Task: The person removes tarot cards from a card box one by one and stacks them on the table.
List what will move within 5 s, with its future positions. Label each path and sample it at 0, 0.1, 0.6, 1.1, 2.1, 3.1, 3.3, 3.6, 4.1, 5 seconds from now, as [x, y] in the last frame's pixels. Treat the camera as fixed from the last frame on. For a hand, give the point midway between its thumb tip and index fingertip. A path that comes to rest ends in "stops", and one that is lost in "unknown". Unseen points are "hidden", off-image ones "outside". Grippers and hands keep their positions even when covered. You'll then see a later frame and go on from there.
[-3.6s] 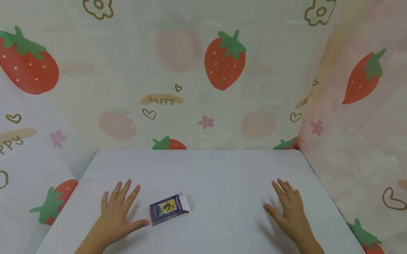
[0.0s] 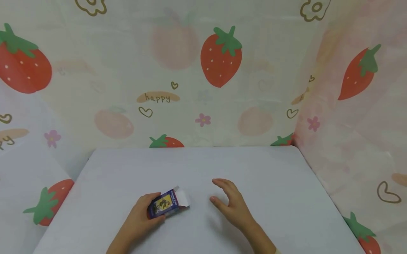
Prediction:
white tarot card with red-robed figure: hidden hidden hidden hidden hidden [181, 198] [182, 197] [183, 196] [184, 195] [188, 192]
right hand: [208, 185] [206, 185] [191, 187] [184, 189] [180, 192] [182, 194] [184, 193] [185, 191] [189, 187] [197, 180]

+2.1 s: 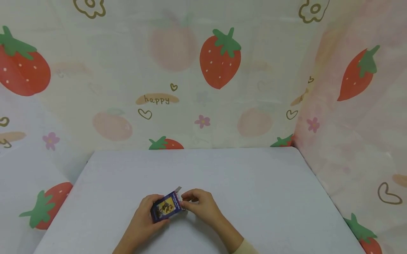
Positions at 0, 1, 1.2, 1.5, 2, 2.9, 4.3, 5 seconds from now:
white tarot card with red-robed figure: hidden [181, 200] [182, 199] [183, 198] [184, 197] [187, 195] [213, 178] [219, 175]
right hand: [180, 195] [182, 196] [184, 195] [185, 193] [188, 189] [197, 182] [218, 163] [218, 158]

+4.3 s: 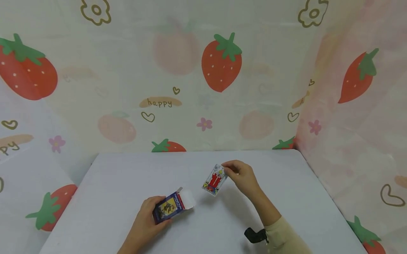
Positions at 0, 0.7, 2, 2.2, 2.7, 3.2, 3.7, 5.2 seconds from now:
right hand: [220, 165] [220, 160] [217, 164] [217, 164] [216, 166] [215, 167] [216, 164] [206, 174]

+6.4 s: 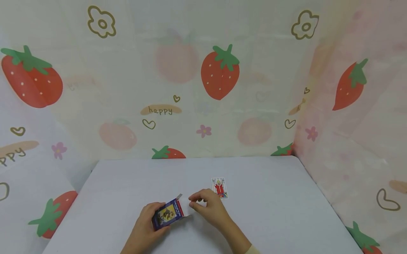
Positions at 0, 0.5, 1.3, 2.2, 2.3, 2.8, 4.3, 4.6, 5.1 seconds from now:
orange Emperor tarot card: hidden hidden hidden hidden hidden [183, 207] [188, 204] [189, 203] [191, 202]
right hand: [188, 196] [184, 201] [181, 203] [183, 204] [183, 203] [184, 201] [195, 192] [197, 191] [200, 189]

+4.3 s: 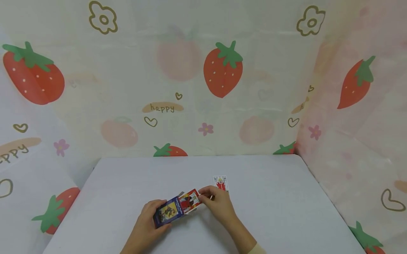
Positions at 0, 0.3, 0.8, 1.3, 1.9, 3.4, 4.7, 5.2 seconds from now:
orange Emperor tarot card: [189, 202] [190, 201] [193, 200] [197, 197] [205, 192] [218, 182] [222, 183] [222, 184]
right hand: [197, 190] [199, 189] [202, 187] [206, 184] [212, 178] [217, 165] stops

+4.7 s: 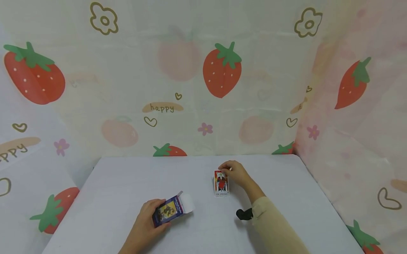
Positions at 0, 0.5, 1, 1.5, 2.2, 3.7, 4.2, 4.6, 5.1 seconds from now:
right hand: [217, 167] [217, 168] [217, 169] [216, 170] [215, 171] [211, 175] [204, 181] [196, 187] [189, 193]

